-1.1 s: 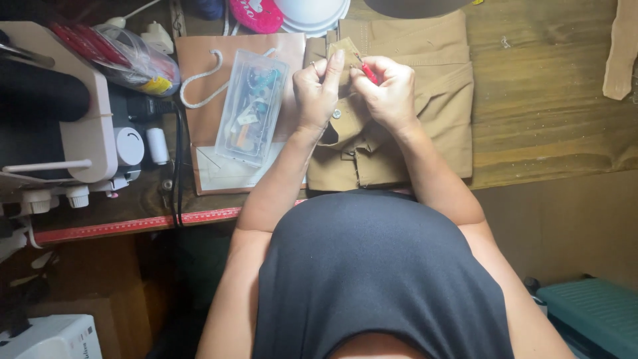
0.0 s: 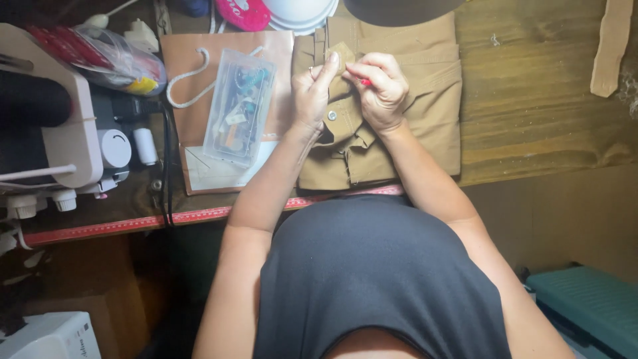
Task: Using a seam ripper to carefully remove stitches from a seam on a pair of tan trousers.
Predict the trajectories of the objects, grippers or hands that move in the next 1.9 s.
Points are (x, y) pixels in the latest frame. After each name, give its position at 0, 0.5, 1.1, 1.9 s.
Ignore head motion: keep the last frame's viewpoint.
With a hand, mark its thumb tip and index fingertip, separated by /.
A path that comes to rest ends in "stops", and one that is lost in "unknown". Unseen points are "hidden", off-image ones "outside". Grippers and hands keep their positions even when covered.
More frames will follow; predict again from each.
red seam ripper: (365, 82) (388, 78) (375, 93) (370, 100)
left hand: (335, 55)/(322, 88) (339, 58)/(316, 92) (348, 64)/(325, 95) (357, 75)/(352, 92)
right hand: (348, 72)/(349, 65) (373, 66)/(371, 74) (359, 71)/(360, 66) (360, 86)/(357, 82)

